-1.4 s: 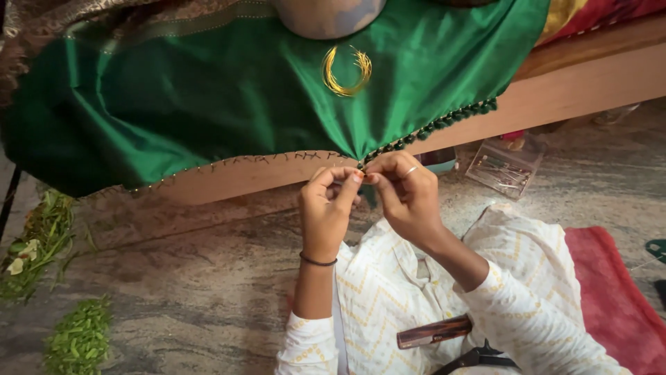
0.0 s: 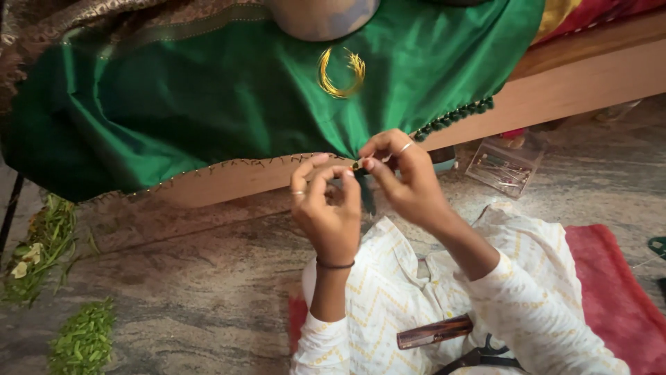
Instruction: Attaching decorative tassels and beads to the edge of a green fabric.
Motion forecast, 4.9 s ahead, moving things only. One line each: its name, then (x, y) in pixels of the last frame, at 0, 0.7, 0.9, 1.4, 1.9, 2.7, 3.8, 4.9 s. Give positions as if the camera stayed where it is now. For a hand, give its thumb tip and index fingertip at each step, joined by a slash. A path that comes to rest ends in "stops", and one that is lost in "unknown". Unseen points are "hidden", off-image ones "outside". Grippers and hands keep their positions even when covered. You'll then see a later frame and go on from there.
green thread bundle with needle: (366, 194) (370, 191) (374, 197) (369, 188) (357, 164) (362, 187) (347, 184) (359, 188)
black-handled scissors: (477, 358) (477, 358) (477, 358) (477, 358) (486, 359) (506, 358) (453, 241) (475, 218)
left hand: (348, 172)/(344, 170) (327, 172)/(345, 173) (335, 172)/(360, 192) (340, 152)/(345, 178) (360, 172)/(349, 162) (344, 184)/(346, 183) (338, 186)/(339, 190) (345, 157)/(352, 154)
right hand: (364, 164)/(365, 158) (375, 157)/(374, 154) (381, 151)/(378, 147) (368, 160)/(371, 157) (495, 355)/(489, 352) (530, 356)/(512, 343) (464, 268)/(473, 277) (482, 250)/(489, 259)

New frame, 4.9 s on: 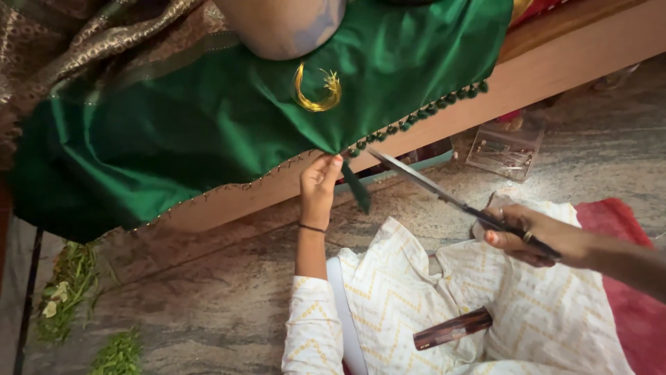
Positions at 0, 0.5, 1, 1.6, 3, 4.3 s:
green thread bundle with needle: (356, 187) (352, 199) (354, 217) (355, 218) (355, 217) (444, 242)
black-handled scissors: (463, 206) (456, 180) (436, 182) (438, 185) (499, 249) hidden
left hand: (339, 159)/(345, 155) (344, 178)/(357, 179) (342, 185)/(356, 183) (344, 183)/(356, 180) (341, 190)/(352, 188) (358, 177)/(358, 180)
right hand: (484, 236)/(493, 245) (474, 226)/(498, 198) (459, 221)/(452, 163) (462, 226)/(458, 182) (505, 274)/(514, 260) (483, 259)/(485, 273)

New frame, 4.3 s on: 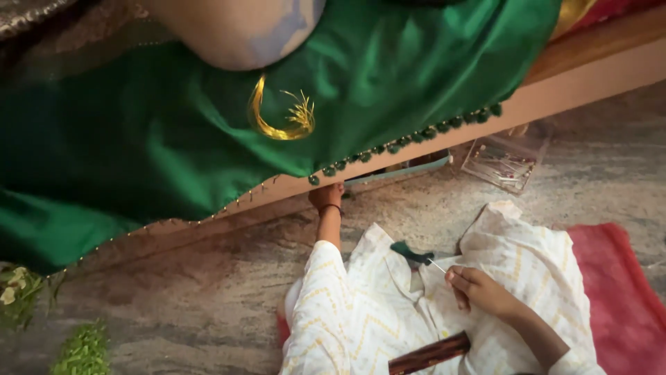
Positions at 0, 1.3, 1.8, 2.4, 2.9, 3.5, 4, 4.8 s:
green thread bundle with needle: (412, 253) (405, 232) (405, 238) (404, 238) (401, 235) (403, 238) (406, 239) (410, 235)
left hand: (332, 172)/(332, 175) (308, 167)/(311, 161) (308, 166)/(310, 162) (287, 168)/(298, 151) (261, 174)/(274, 159) (300, 169)/(295, 161) (313, 170)/(313, 160) (284, 169)/(290, 154)
right hand: (450, 275)/(450, 289) (439, 245)/(437, 254) (439, 248)/(437, 258) (437, 248)/(436, 259) (434, 245)/(433, 257) (434, 248)/(432, 261) (437, 249)/(434, 262) (436, 247)/(434, 239)

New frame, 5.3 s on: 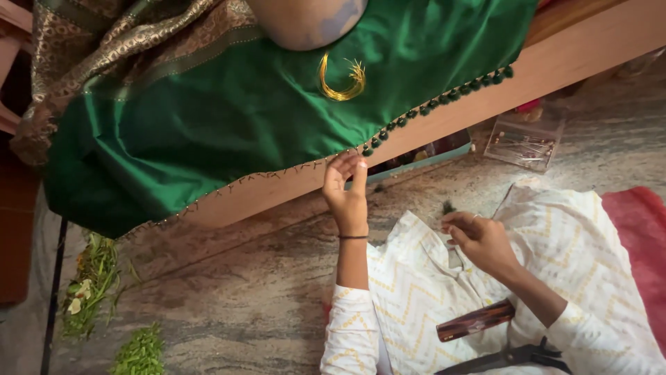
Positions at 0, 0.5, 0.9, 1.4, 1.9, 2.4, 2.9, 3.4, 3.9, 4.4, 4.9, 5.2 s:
green thread bundle with needle: (448, 209) (455, 219) (452, 224) (443, 230) (415, 222) (383, 203) (370, 188) (391, 192) (407, 205) (395, 183) (366, 184) (364, 183)
left hand: (361, 161)/(355, 153) (354, 165)/(353, 160) (349, 160)/(349, 153) (346, 159)/(346, 152) (348, 160)/(348, 156) (351, 169)/(354, 168) (351, 177)/(351, 176) (353, 170)/(337, 167) (354, 149)/(346, 152) (348, 172)/(352, 170) (349, 183)/(349, 184) (349, 184)/(351, 181)
right hand: (452, 229)/(445, 221) (461, 233)/(455, 225) (458, 238)/(451, 230) (451, 242)/(445, 234) (409, 210)/(402, 203) (366, 171)/(363, 166) (364, 168)/(361, 164) (386, 183)/(385, 174) (401, 187)/(398, 180) (387, 179)/(385, 170) (366, 174)/(361, 171) (365, 174)/(361, 170)

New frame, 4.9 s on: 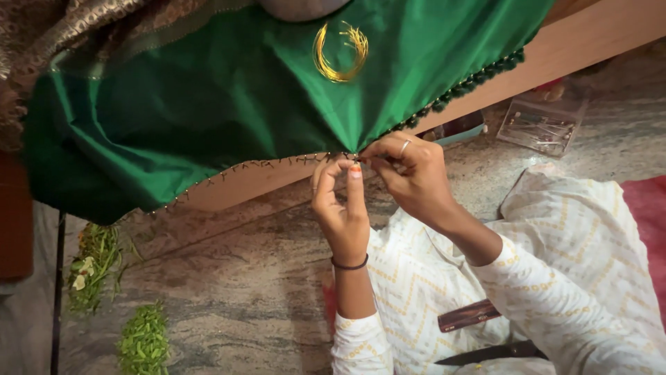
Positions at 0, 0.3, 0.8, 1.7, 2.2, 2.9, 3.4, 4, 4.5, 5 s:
green thread bundle with needle: (373, 169) (370, 168) (369, 170) (380, 164) (371, 175) (378, 187) (365, 155) (363, 102) (360, 91) (389, 190)
left hand: (355, 168)/(354, 168) (354, 169)/(356, 166) (355, 170)/(355, 164) (370, 154)/(372, 136) (355, 145)/(368, 131) (359, 145)/(372, 130) (360, 146)/(376, 147) (366, 148)/(381, 150) (360, 159)/(380, 156) (356, 164)/(349, 158)
right hand: (373, 158)/(368, 154) (372, 158)/(368, 153) (369, 160)/(367, 154) (372, 133)/(372, 127) (356, 131)/(357, 129) (362, 127)/(358, 122) (365, 89)/(351, 73) outside outside (461, 194)/(455, 193)

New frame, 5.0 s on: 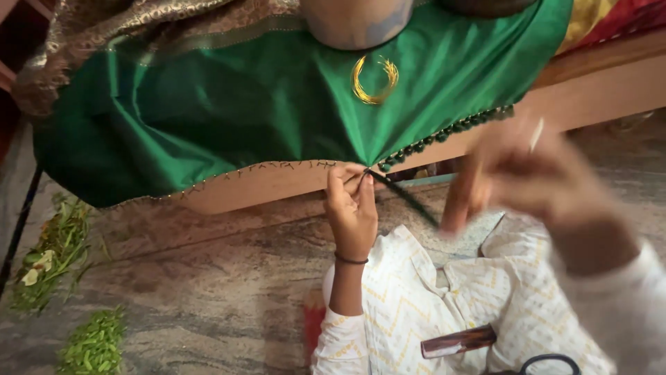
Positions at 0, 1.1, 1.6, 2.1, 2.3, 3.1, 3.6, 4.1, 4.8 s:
green thread bundle with needle: (404, 196) (361, 189) (379, 181) (382, 195) (394, 201) (368, 198) (362, 176) (366, 205) (372, 206)
brown comb: (458, 342) (458, 342) (458, 342) (458, 342) (458, 342) (458, 342) (458, 342) (458, 342) (436, 321)
left hand: (368, 176)/(363, 170) (367, 178)/(358, 189) (361, 167)/(365, 168) (368, 160)/(385, 160) (363, 165)/(376, 166) (357, 179)/(371, 177) (351, 189)/(352, 171) (362, 173)/(374, 174) (364, 169)/(378, 172)
right hand: (477, 192)/(472, 192) (373, 171)/(367, 173) (384, 178)/(372, 182) (385, 176)/(375, 179) (398, 192)/(381, 200) (373, 219)/(364, 214) (362, 183)/(355, 188) (379, 219)/(376, 203) (452, 345)/(446, 340)

